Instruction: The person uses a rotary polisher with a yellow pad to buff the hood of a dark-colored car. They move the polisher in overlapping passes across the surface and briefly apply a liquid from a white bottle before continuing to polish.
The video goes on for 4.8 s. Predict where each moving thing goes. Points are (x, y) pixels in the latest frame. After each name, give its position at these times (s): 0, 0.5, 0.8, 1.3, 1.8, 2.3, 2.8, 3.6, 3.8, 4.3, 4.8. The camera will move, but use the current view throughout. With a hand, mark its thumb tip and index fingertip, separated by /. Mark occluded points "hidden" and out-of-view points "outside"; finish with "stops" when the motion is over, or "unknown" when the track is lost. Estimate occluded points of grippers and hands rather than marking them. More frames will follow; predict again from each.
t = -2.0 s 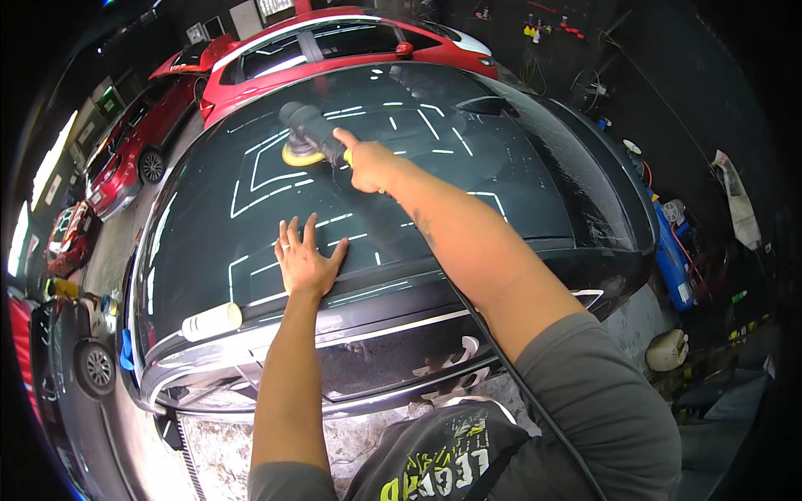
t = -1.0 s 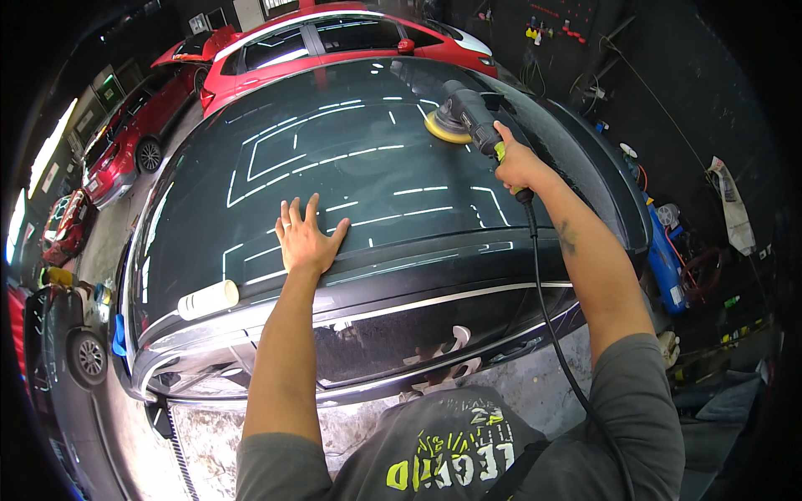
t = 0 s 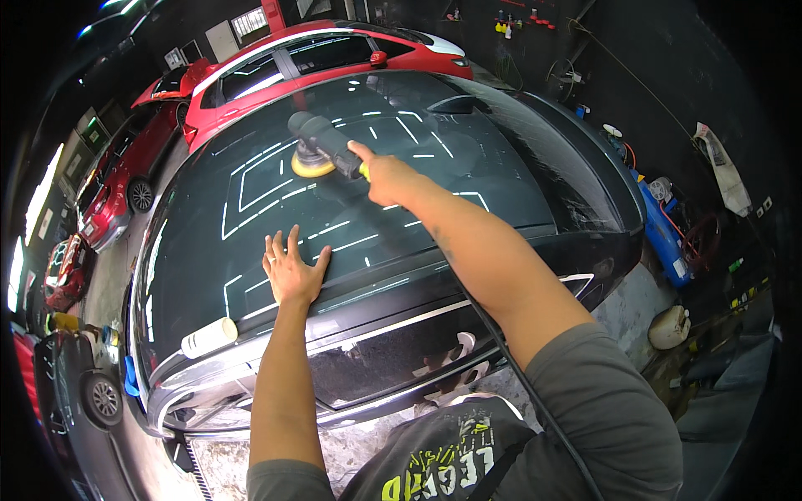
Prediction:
gray and green rotary polisher with yellow pad: (326, 142) (429, 114) (448, 114) (421, 109) (302, 131) (303, 123) (393, 101) (326, 108) (293, 126) (285, 138) (287, 156)
right hand: (378, 190)/(354, 142) (468, 159)/(456, 115) (483, 162)/(474, 116) (452, 151)/(442, 108) (353, 171)/(327, 130) (350, 156)/(326, 118) (425, 141)/(419, 100) (362, 137)/(346, 101) (335, 154)/(317, 118) (334, 161)/(306, 124) (353, 185)/(318, 146)

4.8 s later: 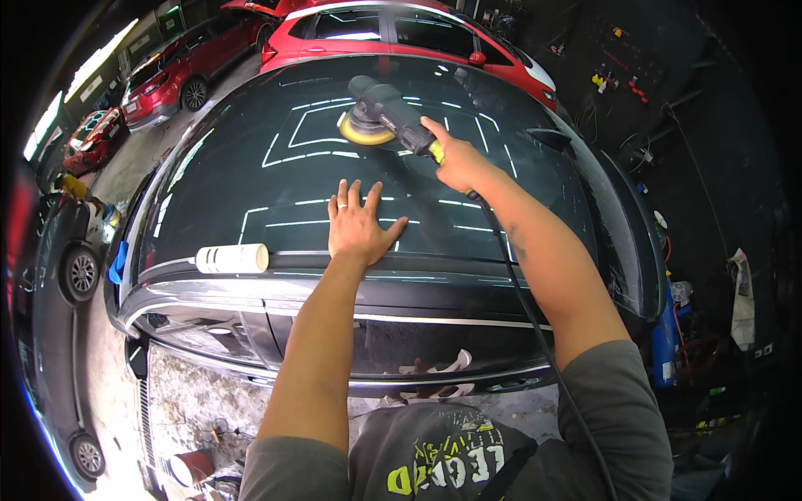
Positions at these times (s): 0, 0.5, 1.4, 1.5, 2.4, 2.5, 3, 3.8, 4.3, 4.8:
gray and green rotary polisher with yellow pad: (392, 115) (495, 141) (408, 161) (426, 165) (512, 145) (498, 137) (478, 128) (529, 151) (462, 156) (547, 184)
right hand: (445, 172)/(426, 120) (529, 207)/(525, 149) (468, 236)/(447, 174) (483, 240)/(466, 176) (532, 202)/(534, 151) (516, 199)/(517, 146) (501, 189)/(500, 136) (543, 219)/(549, 167) (486, 236)/(488, 175) (553, 254)/(569, 215)

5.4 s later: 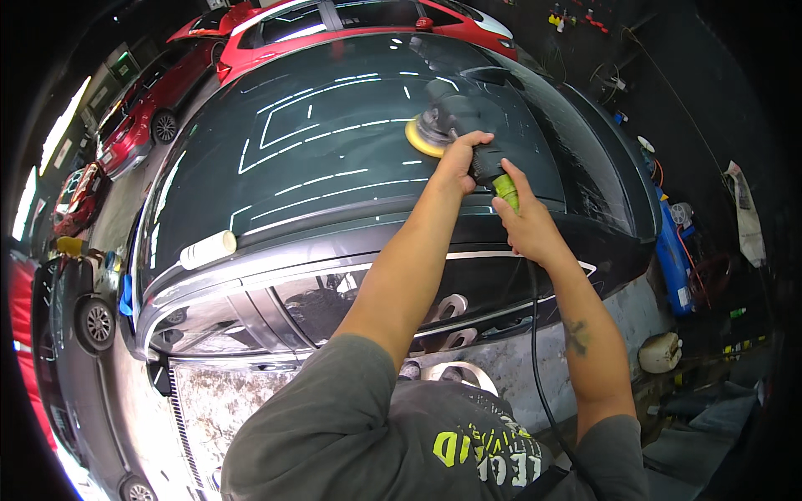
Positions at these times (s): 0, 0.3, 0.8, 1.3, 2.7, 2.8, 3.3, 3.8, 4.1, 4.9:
gray and green rotary polisher with yellow pad: (460, 132) (381, 144) (368, 166) (498, 165) (433, 177) (431, 177) (331, 198) (393, 187) (467, 174) (391, 184)
left hand: (489, 133)/(488, 136) (405, 138)/(407, 143) (389, 176)/(402, 176) (520, 183)/(516, 178) (451, 197)/(457, 196) (448, 196)/(455, 196) (345, 207)/(361, 201) (409, 204)/(418, 199) (479, 191)/(482, 193) (399, 189)/(412, 191)
right hand: (496, 202)/(503, 162) (425, 213)/(428, 166) (418, 260)/(423, 205) (513, 269)/(545, 215) (452, 296)/(480, 233) (450, 296)/(477, 232) (381, 294)/(388, 228) (427, 300)/(449, 234) (473, 288)/(507, 229) (419, 290)/(427, 232)

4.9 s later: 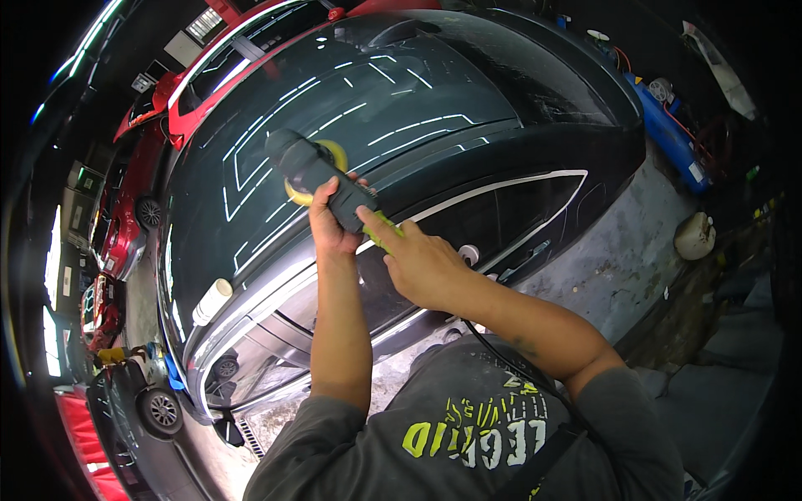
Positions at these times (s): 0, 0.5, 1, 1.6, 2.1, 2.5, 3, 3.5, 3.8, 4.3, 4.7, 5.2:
gray and green rotary polisher with yellow pad: (321, 179) (426, 98) (352, 115) (318, 138) (407, 72) (375, 75) (303, 126) (349, 111) (383, 101) (348, 123) (309, 145) (388, 92)
left hand: (333, 179)/(350, 175) (448, 98)/(452, 101) (364, 106)/(374, 108) (336, 132)/(349, 131) (434, 66)/(436, 70) (397, 64)/(401, 67) (324, 114)/(329, 115) (375, 106)/(377, 107) (409, 98)/(412, 101) (370, 118)/(374, 119) (334, 140)/(334, 137) (386, 147)/(380, 146)
right hand: (386, 263)/(369, 207) (472, 171)/(475, 118) (411, 173)/(393, 120) (388, 188)/(366, 139) (473, 128)/(454, 73) (444, 119)/(415, 68) (378, 164)/(344, 110) (421, 169)/(400, 123) (453, 169)/(440, 120) (428, 185)/(414, 121) (394, 193)/(382, 141) (455, 143)/(452, 90)

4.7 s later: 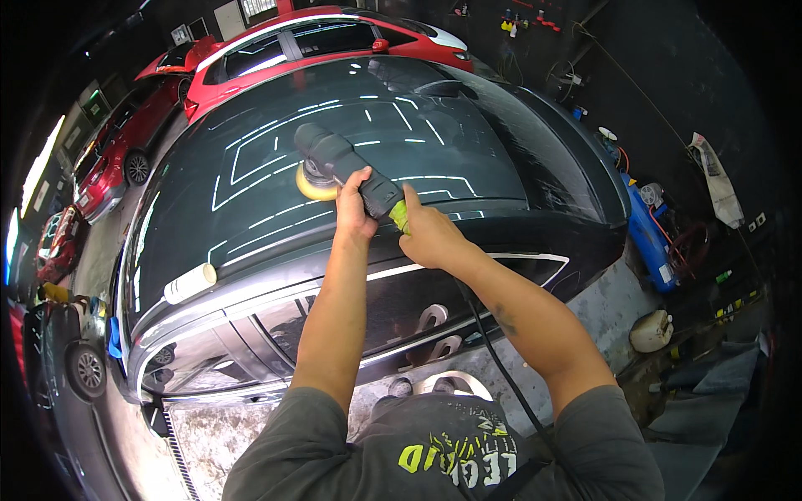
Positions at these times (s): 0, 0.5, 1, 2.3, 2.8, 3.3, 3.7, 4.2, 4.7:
gray and green rotary polisher with yellow pad: (343, 167) (428, 145) (429, 124) (309, 137) (387, 117) (291, 149) (319, 120) (275, 138) (307, 135)
left hand: (367, 170)/(364, 168) (413, 194)/(404, 190) (310, 243)/(305, 246) stops
right hand: (409, 238)/(412, 187) (472, 208)/(483, 161) (478, 183)/(481, 143) (370, 175)/(366, 130) (437, 168)/(444, 126) (356, 183)/(350, 139) (370, 156)/(373, 116) (338, 157)/(324, 123) (380, 167)/(363, 125)

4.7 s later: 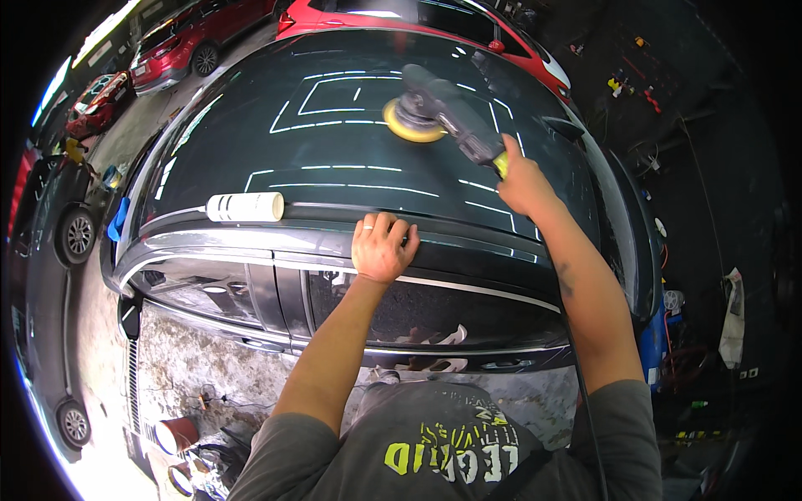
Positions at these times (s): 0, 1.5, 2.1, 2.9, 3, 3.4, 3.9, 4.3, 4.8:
gray and green rotary polisher with yellow pad: (449, 114) (546, 203) (447, 184) (554, 230) (565, 236) (601, 250) (613, 224) (608, 189) (601, 167)
left hand: (411, 227)/(403, 231) (407, 223)/(399, 229) (406, 222)/(397, 228) (398, 218)/(389, 225) (406, 220)/(396, 227) (499, 252)/(491, 243) (499, 261)/(495, 244) stops
right hand: (506, 185)/(507, 136) (578, 289)/(592, 241) (507, 272)/(516, 215) (569, 320)/(589, 275) (575, 325)/(596, 282) (597, 329)/(618, 295) (616, 291)/(629, 262) (616, 240)/(627, 218) (611, 214)/(621, 193)

